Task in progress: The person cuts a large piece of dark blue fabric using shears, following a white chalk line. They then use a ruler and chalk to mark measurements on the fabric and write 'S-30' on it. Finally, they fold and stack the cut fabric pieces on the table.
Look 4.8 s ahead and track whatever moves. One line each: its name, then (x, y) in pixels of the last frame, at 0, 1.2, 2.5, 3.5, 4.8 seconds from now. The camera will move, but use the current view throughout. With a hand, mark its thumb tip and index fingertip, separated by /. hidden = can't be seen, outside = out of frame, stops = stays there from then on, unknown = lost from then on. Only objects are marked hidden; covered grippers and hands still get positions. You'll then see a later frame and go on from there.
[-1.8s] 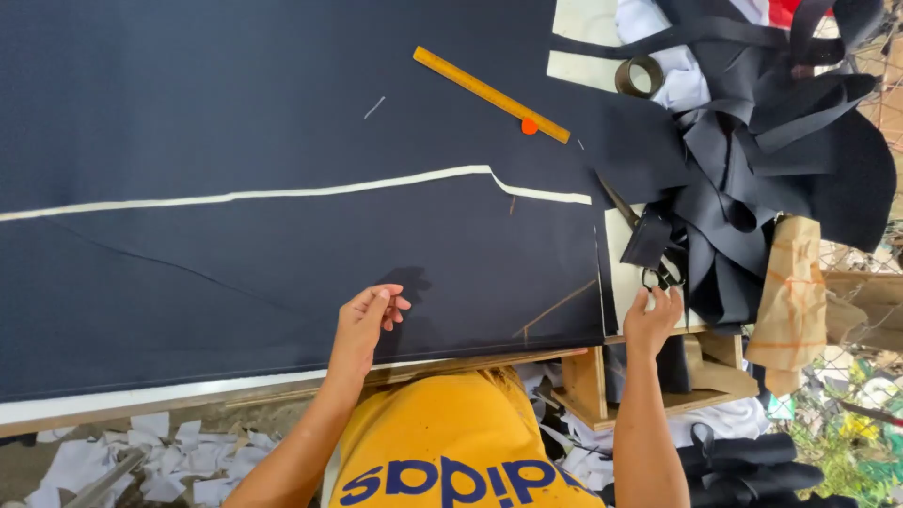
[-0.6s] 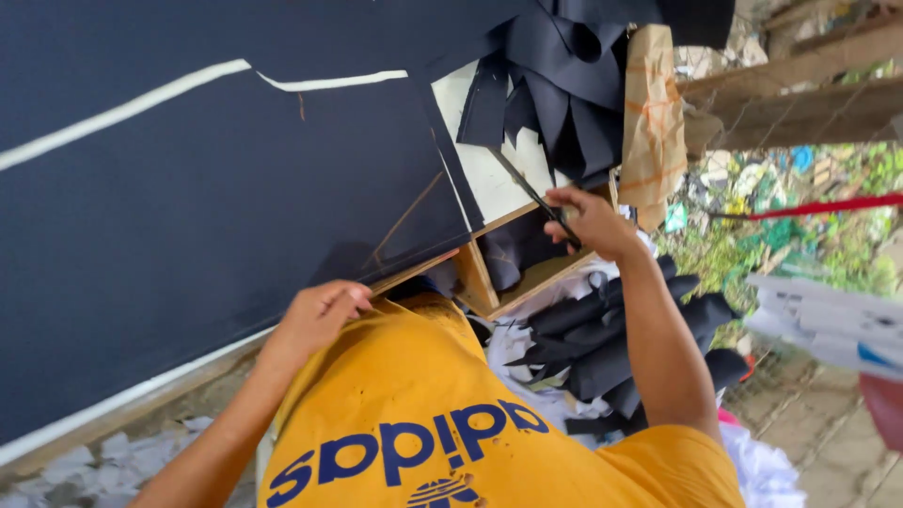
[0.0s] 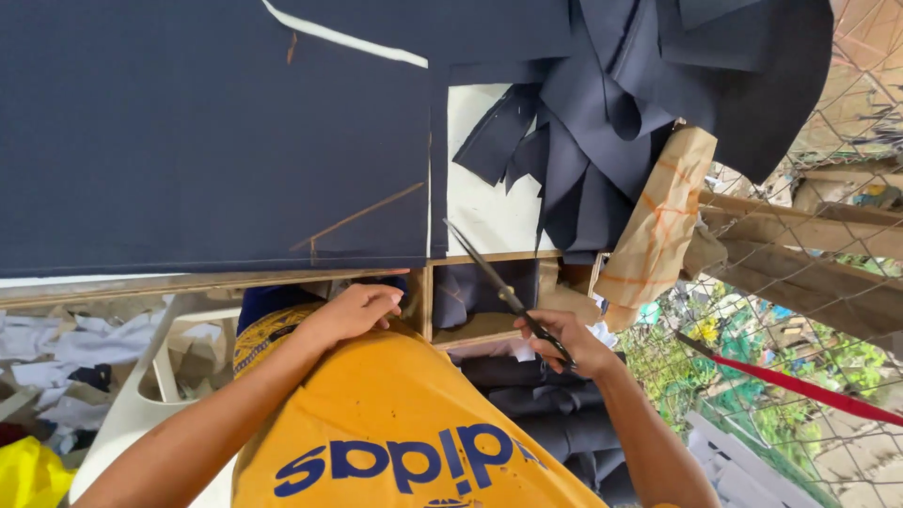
black-handled tailor's shears: (508, 295) (502, 236) (461, 249) (415, 260) (352, 261)
left hand: (392, 297)/(405, 296) (394, 260)/(412, 273) (397, 264)/(413, 276) (404, 265)/(420, 276) (286, 271)/(312, 285)
right hand: (529, 342)/(520, 324) (549, 264)/(532, 238) (492, 272)/(485, 250) (450, 290)/(452, 279) (390, 297)/(392, 267)

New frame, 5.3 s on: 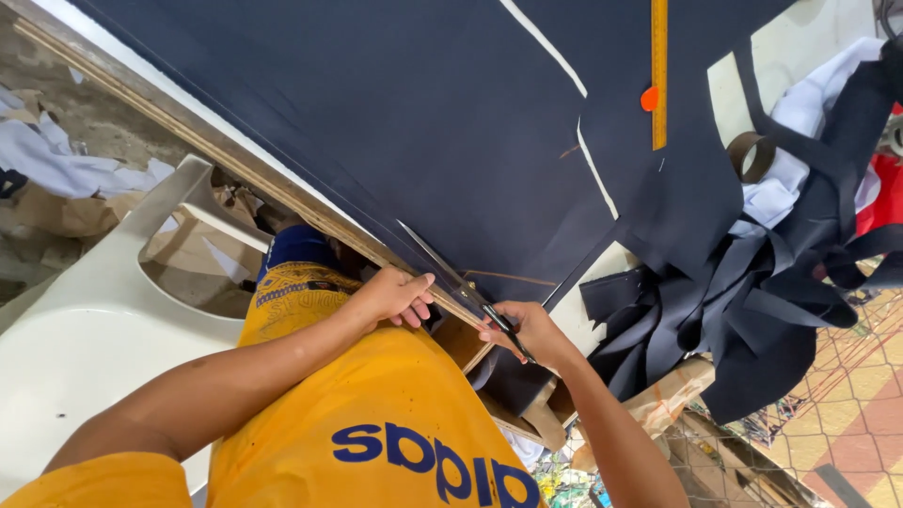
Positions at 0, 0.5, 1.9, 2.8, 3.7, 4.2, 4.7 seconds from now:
black-handled tailor's shears: (467, 291) (447, 272) (386, 203) (306, 134) (254, 97) (203, 44) outside
left hand: (431, 281)/(432, 302) (417, 269)/(415, 291) (320, 190)/(334, 239) (310, 185)/(319, 232) (171, 77)/(183, 145) (168, 74)/(175, 138) (122, 48)/(140, 118)
right hand: (478, 336)/(481, 320) (461, 322)/(463, 309) (398, 252)/(406, 245) (328, 188)/(345, 194) (260, 156)/(287, 156) (210, 107)/(236, 113) (150, 48)/(180, 61)

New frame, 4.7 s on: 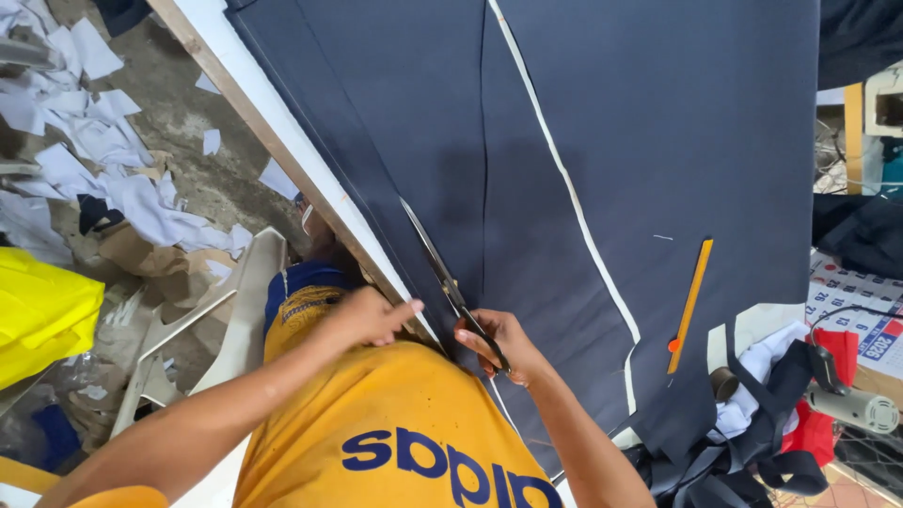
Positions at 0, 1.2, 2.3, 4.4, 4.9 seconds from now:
black-handled tailor's shears: (450, 288) (408, 206) (372, 125) (608, 466) (599, 463)
left hand: (417, 308)/(397, 335) (389, 258)/(368, 299) (392, 264)/(376, 301) unknown
right hand: (454, 333)/(456, 330) (417, 256)/(415, 253) (380, 173)/(396, 202) (584, 482)/(588, 482) (585, 482)/(584, 479)

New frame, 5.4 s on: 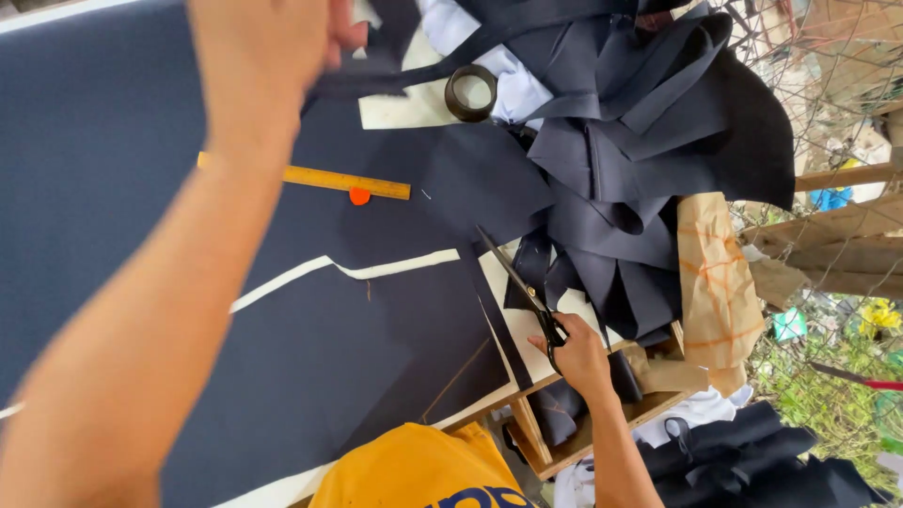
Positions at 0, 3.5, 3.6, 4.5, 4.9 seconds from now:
black-handled tailor's shears: (533, 296) (518, 269) stops
yellow wooden ruler: (308, 176) outside outside (301, 391) (319, 383)
orange tailor's chalk: (360, 196) (360, 196) (360, 196) (360, 196) (376, 219)
long dark blue fabric strip: (370, 49) (343, 175) (343, 175) (362, 105) (349, 148)
dark blue fabric trouser panel: (289, 381) (218, 395) (229, 396) (221, 388) (221, 388)
left hand: (314, 10)/(332, 46) outside outside/(27, 492) (288, 406)/(295, 380) (308, 395)/(317, 370)
right hand: (529, 338)/(554, 316) (462, 368)/(478, 355) (465, 368)/(481, 357) (371, 141)/(380, 132) (374, 221)/(369, 217)

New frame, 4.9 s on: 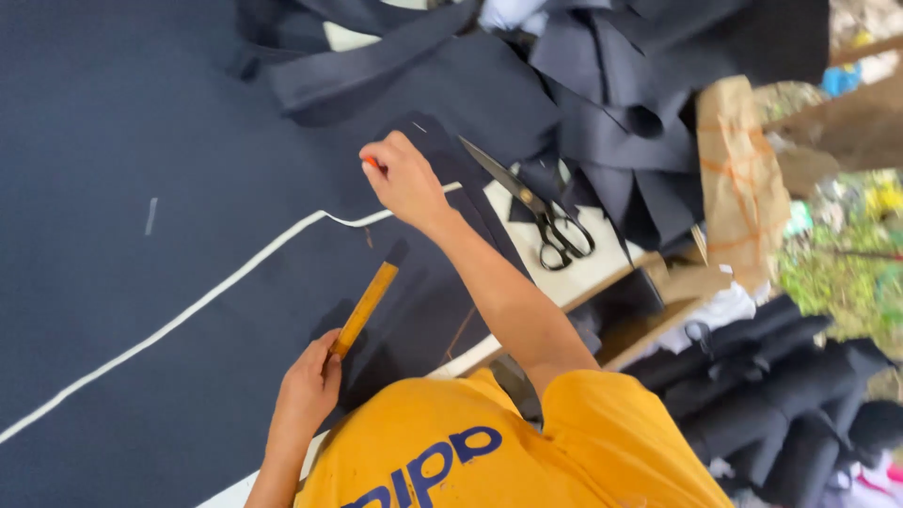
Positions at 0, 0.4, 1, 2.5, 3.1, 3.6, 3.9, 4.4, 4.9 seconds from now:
yellow wooden ruler: (343, 343) (418, 310) (454, 296) stops
orange tailor's chalk: (371, 162) (538, 328) (525, 305) hidden hidden hidden hidden hidden hidden
dark blue fabric trouser panel: (233, 367) (233, 367) (233, 367) (294, 338) (296, 336) (288, 317) (294, 333) (291, 323) (287, 315)
left hand: (335, 357)/(339, 331) (422, 321)/(427, 296) (421, 364)/(443, 317) (445, 357)/(458, 319) (443, 355)/(456, 319) (443, 356)/(466, 325) (444, 353)/(457, 319) (443, 354)/(456, 321) (435, 350)/(446, 320)
right hand: (370, 165)/(363, 162) (532, 327)/(534, 311) (509, 312)/(526, 298) (520, 313)/(531, 304) (502, 304)/(512, 304) (477, 273)/(480, 273) (523, 301)/(532, 295) (515, 310)/(525, 308) (468, 280)/(478, 282)

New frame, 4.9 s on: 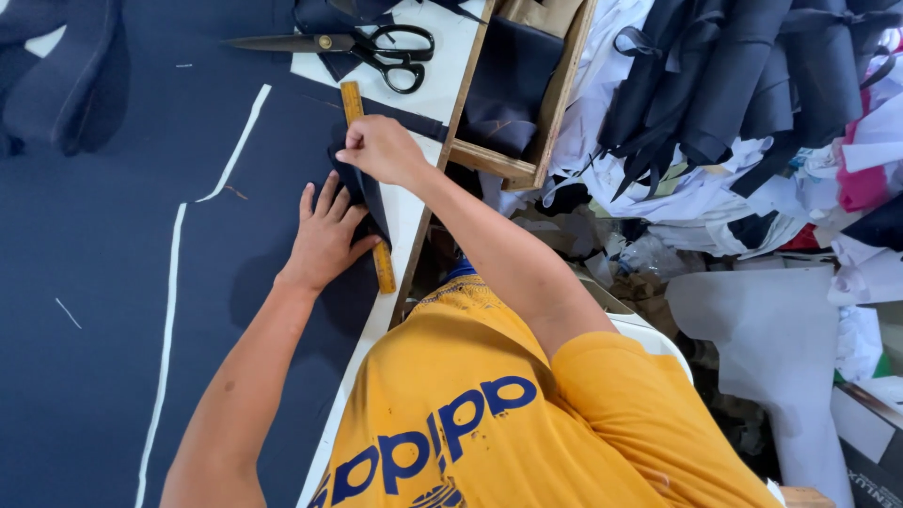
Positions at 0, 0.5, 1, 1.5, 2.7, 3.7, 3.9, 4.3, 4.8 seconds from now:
yellow wooden ruler: (368, 188) (368, 188) (368, 188) (350, 192) (110, 278) stops
orange tailor's chalk: hidden (402, 136) (405, 159) (409, 181) hidden hidden hidden hidden hidden
dark blue fabric trouser panel: (230, 303) (232, 306) (230, 330) (230, 330) (230, 330) (198, 350) stops
left hand: (378, 240)/(364, 208) (380, 237)/(366, 200) (378, 235)/(352, 176) (352, 241)/(326, 212) (214, 223)/(204, 202) (206, 209)/(203, 203) (201, 210)/(199, 203) (212, 209)/(211, 211) (208, 206)/(202, 201)
right hand: (338, 158)/(350, 153) (382, 151)/(390, 135) (403, 197)/(406, 189) (399, 185)/(405, 176) (230, 181)/(217, 173) (225, 181)/(217, 174) (226, 182)/(219, 175) (221, 180)/(221, 177) (221, 178)/(214, 170)

